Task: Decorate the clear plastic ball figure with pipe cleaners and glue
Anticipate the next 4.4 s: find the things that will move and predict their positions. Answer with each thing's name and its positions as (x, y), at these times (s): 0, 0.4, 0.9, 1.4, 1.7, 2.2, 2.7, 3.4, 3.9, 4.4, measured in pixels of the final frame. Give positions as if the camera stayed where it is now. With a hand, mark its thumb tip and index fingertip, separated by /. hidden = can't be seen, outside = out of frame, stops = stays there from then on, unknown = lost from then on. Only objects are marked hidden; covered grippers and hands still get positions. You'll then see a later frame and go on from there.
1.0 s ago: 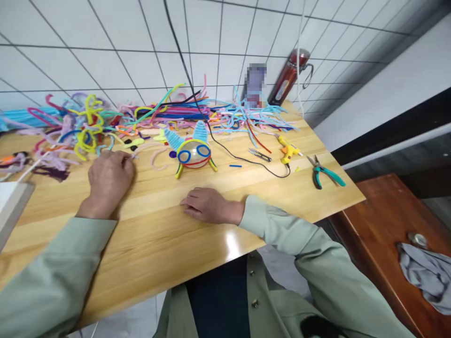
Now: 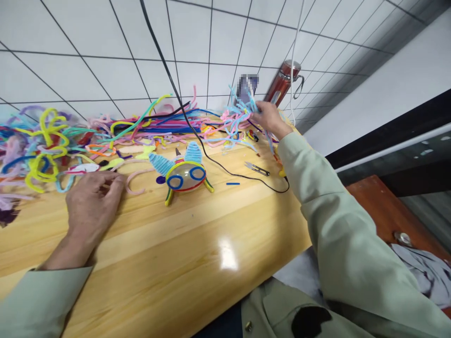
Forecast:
bunch of light blue pipe cleaners: (242, 113) (243, 95) (243, 123) (241, 131) stops
left hand: (121, 177)/(124, 180) (126, 176)/(127, 183) (126, 178)/(126, 183) (119, 178)/(120, 175) (116, 177)/(122, 177) (119, 179)/(124, 181) (121, 179)/(127, 180) (127, 182)/(132, 181) stops
right hand: (250, 114)/(250, 114) (254, 101)/(251, 98) (259, 111)/(256, 114) (255, 138)/(253, 139) (214, 196)/(210, 196) (166, 283)/(175, 275) (167, 280)/(176, 273) (167, 277)/(176, 272) stops

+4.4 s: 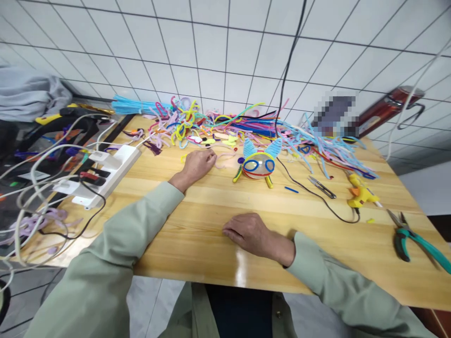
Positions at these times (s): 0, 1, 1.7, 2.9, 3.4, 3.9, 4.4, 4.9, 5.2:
long dark blue pipe cleaner: hidden hidden hidden hidden (246, 103) (242, 108) (246, 123) (239, 124) (239, 119)
left hand: (213, 156)/(214, 159) (237, 127)/(243, 126) (242, 126)/(244, 126) (236, 163)/(236, 158) (229, 107)/(226, 102) (252, 118)/(255, 119) (243, 133)/(243, 133) (240, 134)/(244, 135) (239, 135)/(243, 128)

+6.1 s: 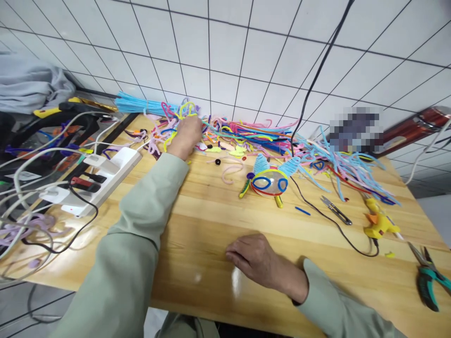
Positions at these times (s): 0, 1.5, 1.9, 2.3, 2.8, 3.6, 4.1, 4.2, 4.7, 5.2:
purple pipe cleaner: hidden (199, 112) (199, 108) (216, 97) (249, 149) (260, 236) (261, 206) (260, 204) (250, 192) (249, 196)
left hand: (197, 129)/(199, 129) (205, 124)/(209, 122) (205, 125)/(210, 123) (203, 125)/(207, 127) (195, 81)/(213, 96) (268, 215)/(255, 212) (249, 189)/(247, 193) (246, 190)/(242, 192) (237, 176)/(236, 180) (236, 181)/(235, 184)
right hand: (226, 254)/(227, 257) (205, 133)/(204, 132) (198, 114)/(197, 117) (215, 75)/(215, 84) (265, 111)/(268, 130) (273, 232)/(282, 207) (255, 211)/(256, 214) (254, 204)/(255, 208) (243, 196)/(244, 200) (243, 200)/(244, 203)

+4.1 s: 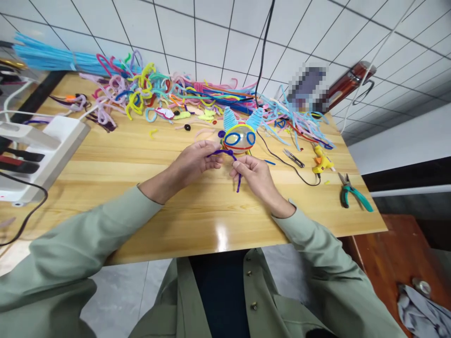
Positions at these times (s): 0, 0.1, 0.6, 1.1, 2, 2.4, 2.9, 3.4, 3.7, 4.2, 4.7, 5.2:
purple pipe cleaner: (234, 159) (233, 157) (224, 150) (222, 152) (236, 185) (241, 191) (237, 188) (251, 176) (270, 167) (277, 164) (264, 167) (269, 166)
left hand: (222, 146)/(220, 149) (219, 147)/(215, 149) (209, 137)/(209, 140) (209, 140)/(208, 143) (243, 180)/(229, 181) (252, 198)/(233, 184) (243, 196)/(228, 190) (254, 183)/(243, 183) (266, 172)/(257, 174) (272, 160)/(260, 168) (267, 157)/(259, 163) (282, 165)/(259, 159)
right hand: (229, 161)/(231, 167) (227, 155)/(230, 162) (216, 152)/(219, 159) (217, 156)/(219, 161) (246, 178)/(242, 191) (252, 181)/(247, 193) (243, 196)/(229, 191) (261, 187)/(249, 185) (281, 168)/(270, 160) (293, 158)/(280, 160) (264, 178)/(258, 180) (277, 177)/(276, 174)

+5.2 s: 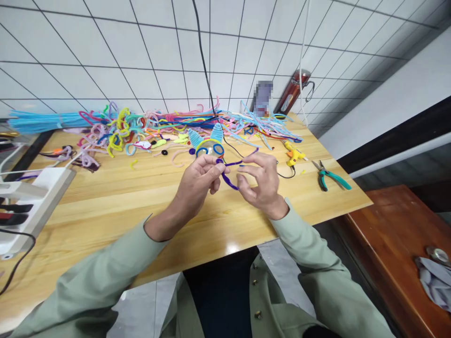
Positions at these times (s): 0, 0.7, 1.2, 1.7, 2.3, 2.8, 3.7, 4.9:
purple pipe cleaner: (225, 169) (245, 183) (240, 181) (236, 185) (241, 182) (249, 185) (246, 179) (244, 187)
left hand: (231, 165)/(218, 165) (249, 182)/(236, 189) (243, 176)/(231, 182) (241, 176)/(234, 188) (247, 184)/(237, 196) (254, 189)/(243, 202) (249, 185)/(241, 191) (249, 191)/(238, 184)
right hand: (236, 177)/(232, 174) (265, 147)/(250, 168) (258, 160)/(243, 172) (249, 174)/(235, 185) (247, 169)/(234, 179) (254, 150)/(244, 167) (261, 158)/(249, 160) (249, 160)/(242, 165)

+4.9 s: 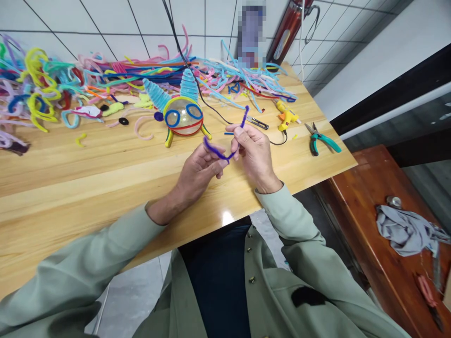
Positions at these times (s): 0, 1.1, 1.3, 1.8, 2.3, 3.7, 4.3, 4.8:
purple pipe cleaner: (229, 158) (227, 153) (223, 141) (226, 140) (231, 138) (229, 166) (233, 146) (234, 150)
left hand: (235, 162)/(222, 155) (226, 159)/(221, 156) (220, 155)/(219, 154) (217, 154)/(215, 151) (219, 150)/(218, 154) (223, 156)/(216, 164) (216, 153)/(216, 161) (220, 146)/(211, 155)
right hand: (233, 122)/(226, 131) (238, 131)/(236, 120) (224, 157)/(226, 141) (221, 144)/(229, 153) (224, 142)/(228, 151) (227, 162)/(227, 165) (220, 150)/(224, 149) (236, 150)/(231, 151)

